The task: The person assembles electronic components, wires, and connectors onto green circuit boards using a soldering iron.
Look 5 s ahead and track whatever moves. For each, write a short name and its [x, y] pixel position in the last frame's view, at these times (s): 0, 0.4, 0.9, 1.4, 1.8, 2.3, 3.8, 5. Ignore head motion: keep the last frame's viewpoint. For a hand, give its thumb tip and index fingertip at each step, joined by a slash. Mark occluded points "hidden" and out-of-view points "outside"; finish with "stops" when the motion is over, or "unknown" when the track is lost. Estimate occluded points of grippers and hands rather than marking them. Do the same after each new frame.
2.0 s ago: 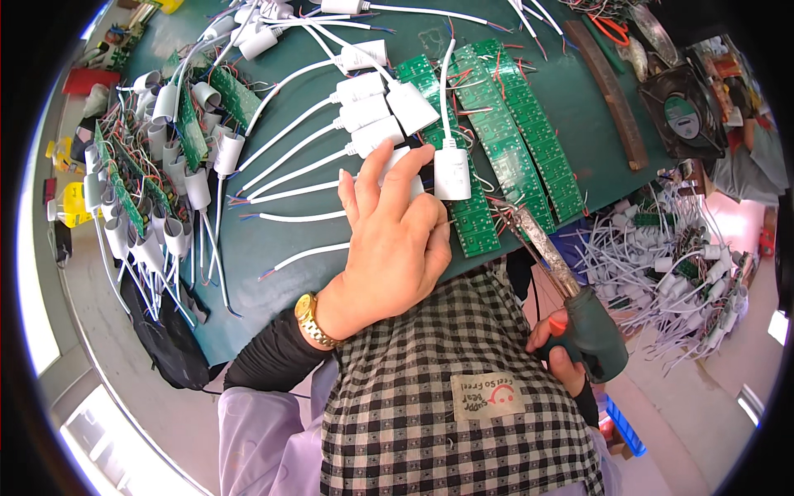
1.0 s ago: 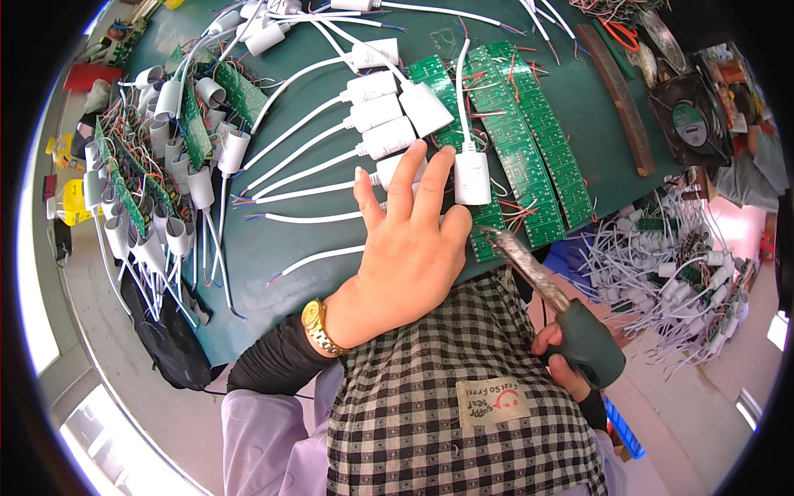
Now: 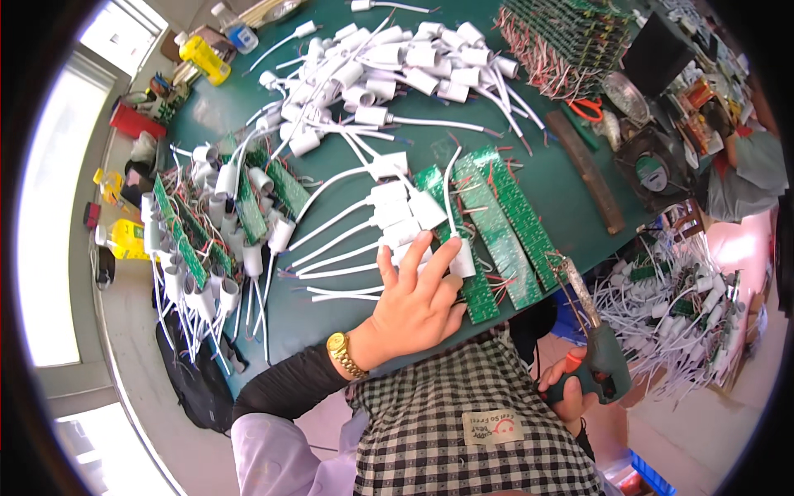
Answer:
green soldering gun with orange trigger: [600, 352] [602, 350] [602, 348] [593, 338] [590, 340] [587, 344] [569, 367] [580, 367]
white lamp socket with cable: hidden hidden [409, 53] [444, 272] [441, 262] [445, 282] [451, 282] [454, 281]
left hand: [454, 307]/[455, 281] [454, 189]/[458, 160] [413, 68]/[417, 33] [466, 309]/[471, 297] [455, 286]/[459, 279] [453, 279]/[454, 276] stops
right hand: [573, 380]/[576, 349] [572, 377]/[576, 346] [571, 375]/[575, 345] [560, 371]/[561, 337] [556, 373]/[557, 339] [551, 379]/[552, 343] [534, 391]/[534, 381] [538, 389]/[538, 374]

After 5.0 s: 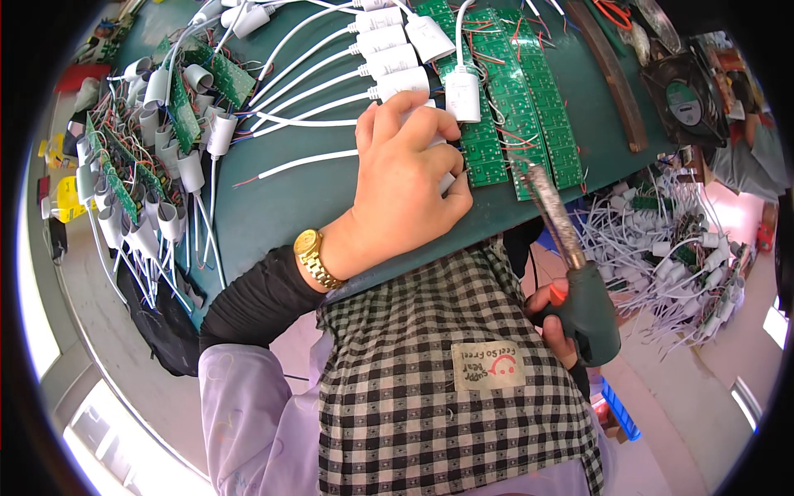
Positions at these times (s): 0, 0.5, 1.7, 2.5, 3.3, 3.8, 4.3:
green soldering gun with orange trigger: [587, 304] [618, 262] [616, 133] [623, 93] [607, 142] [631, 159] [601, 160]
green circuit board strip with white sockets: [471, 99] [471, 99] [93, 330] [103, 136] stops
green circuit board strip: [514, 104] [514, 104] [514, 104] [514, 104] [514, 104] [514, 104] [442, 129]
white lamp socket with cable: hidden hidden hidden hidden [140, 45] [365, 173] [436, 157]
right hand: [538, 323]/[538, 303] [575, 283]/[587, 245] [587, 149]/[580, 110] [595, 102]/[582, 77] [577, 161]/[569, 125] [588, 172]/[590, 127] [575, 184]/[558, 138]

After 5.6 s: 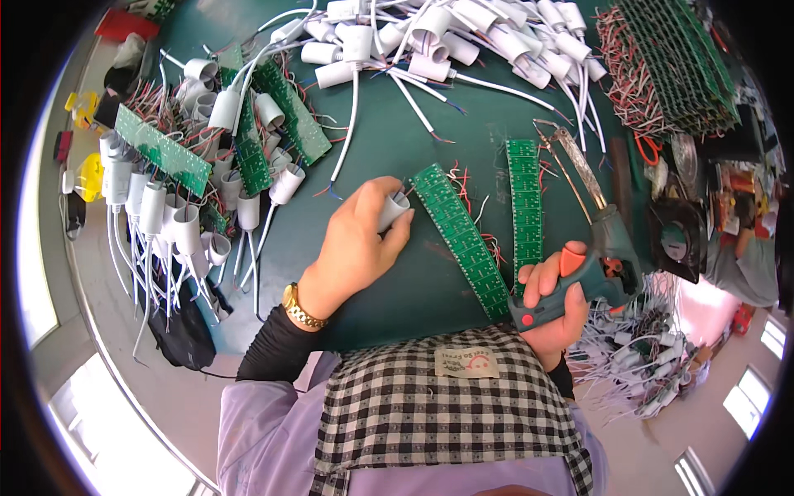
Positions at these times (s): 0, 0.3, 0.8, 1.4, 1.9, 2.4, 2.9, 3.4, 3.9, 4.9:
green soldering gun with orange trigger: [608, 254] [599, 235] [585, 230] [542, 277] [542, 283] [545, 286] [569, 280] [594, 244] [594, 309] [587, 310]
green circuit board strip: [464, 238] [464, 238] [464, 238] [464, 238] [464, 238] [464, 238] [464, 238] [464, 238] [486, 231] [484, 237]
white lamp socket with cable: [391, 210] [387, 207] [379, 199] [389, 196] [389, 197] [389, 197] [390, 194] [391, 188] [406, 171] [436, 139]
left hand: [402, 216]/[399, 193] [392, 202]/[393, 186] [392, 194]/[389, 189] [400, 193]/[394, 189] [395, 195]/[393, 189] [395, 195]/[393, 189] [398, 192]/[393, 188] [399, 185]/[394, 183] [459, 143]/[444, 137] [452, 219]/[449, 202]
right hand: [582, 286]/[573, 240] [574, 277]/[563, 229] [549, 281]/[542, 226] [506, 308]/[509, 279] [508, 307]/[510, 296] [509, 314]/[515, 300] [519, 315]/[529, 267] [573, 272]/[559, 234] [566, 326]/[564, 292] [557, 328]/[561, 298]

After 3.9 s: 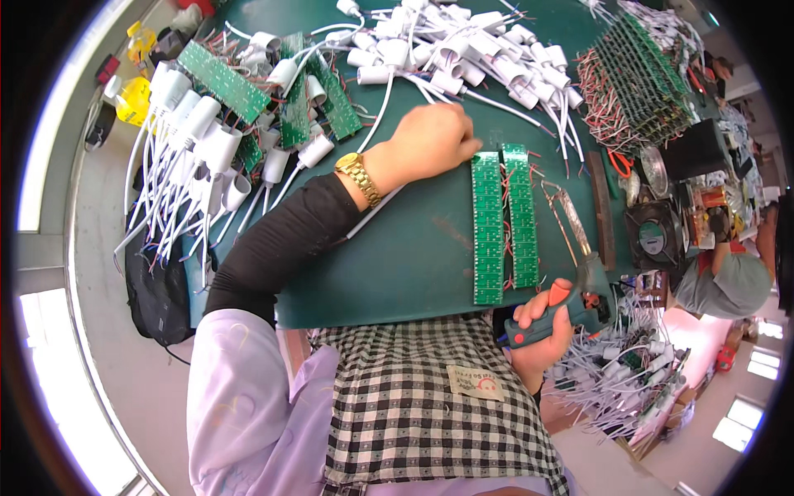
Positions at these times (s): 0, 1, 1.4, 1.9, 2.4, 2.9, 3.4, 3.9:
green soldering gun with orange trigger: [591, 290] [584, 298] [586, 282] [558, 257] [541, 256] [559, 261] [561, 261] [555, 261]
white lamp socket with cable: [425, 162] [452, 140] [452, 140] [452, 140] hidden hidden hidden hidden
white lamp socket with cable: hidden [451, 180] [444, 164] [455, 164] [459, 168] [459, 168] [460, 167] [456, 161]
left hand: [469, 147]/[457, 143] [467, 193]/[465, 179] [457, 168]/[459, 161] [460, 170]/[463, 162] [462, 170]/[465, 165] [462, 171]/[465, 163] [467, 171]/[469, 159] [456, 175]/[466, 168]
right hand: [567, 309]/[561, 280] [557, 315]/[557, 290] [560, 304]/[556, 274] [528, 285]/[528, 263] [502, 290]/[507, 281] [521, 290]/[527, 260] [525, 287]/[531, 259] [518, 287]/[530, 254]

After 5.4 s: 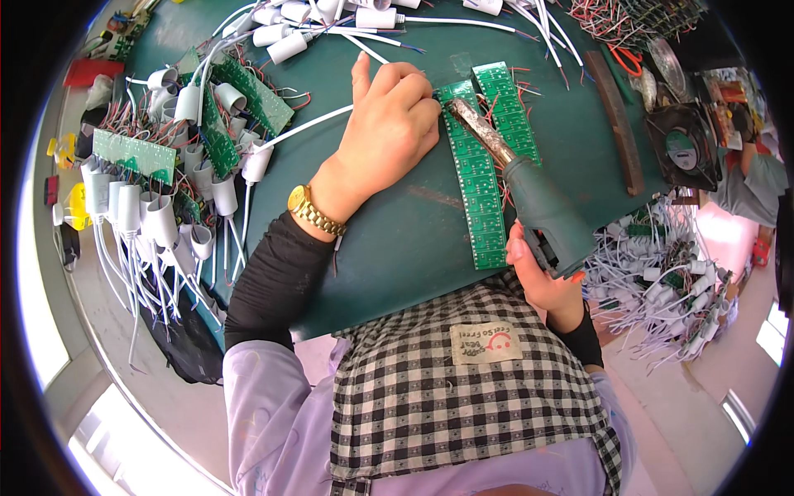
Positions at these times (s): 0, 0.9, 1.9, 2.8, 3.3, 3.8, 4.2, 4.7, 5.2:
green soldering gun with orange trigger: [541, 203] [562, 208] [581, 211] [576, 229] [574, 219] [574, 226] [584, 233] [588, 228] [598, 218]
white lamp socket with cable: hidden hidden hidden hidden outside outside [410, 123] [426, 137] [421, 142]
left hand: [425, 116]/[430, 113] [431, 113]/[429, 113] [429, 119]/[435, 109] outside outside outside [428, 133]/[433, 109] [429, 131]/[439, 120] [430, 138]/[434, 132]
right hand: [507, 248]/[513, 238] [514, 250]/[514, 236] [548, 240]/[540, 195] [546, 247]/[544, 205] [536, 242]/[541, 202] [534, 249]/[542, 209] [538, 260]/[549, 215] [544, 272]/[548, 218] [558, 261]/[554, 211]

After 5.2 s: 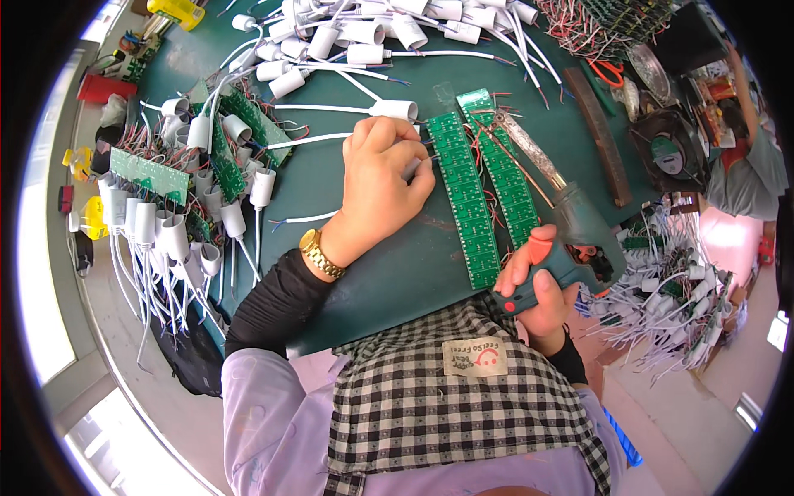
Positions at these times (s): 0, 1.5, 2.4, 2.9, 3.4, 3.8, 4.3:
green soldering gun with orange trigger: [581, 231] [562, 251] [564, 249] [561, 247] [557, 249] [552, 245] [582, 248]
white lamp socket with cable: [411, 169] hidden [421, 164] [423, 164] stops
right hand: [542, 275]/[538, 227] [515, 289]/[517, 264] [521, 289]/[524, 252] [518, 285]/[524, 247] [517, 288]/[521, 249] [515, 284]/[516, 264] [534, 283]/[537, 248]

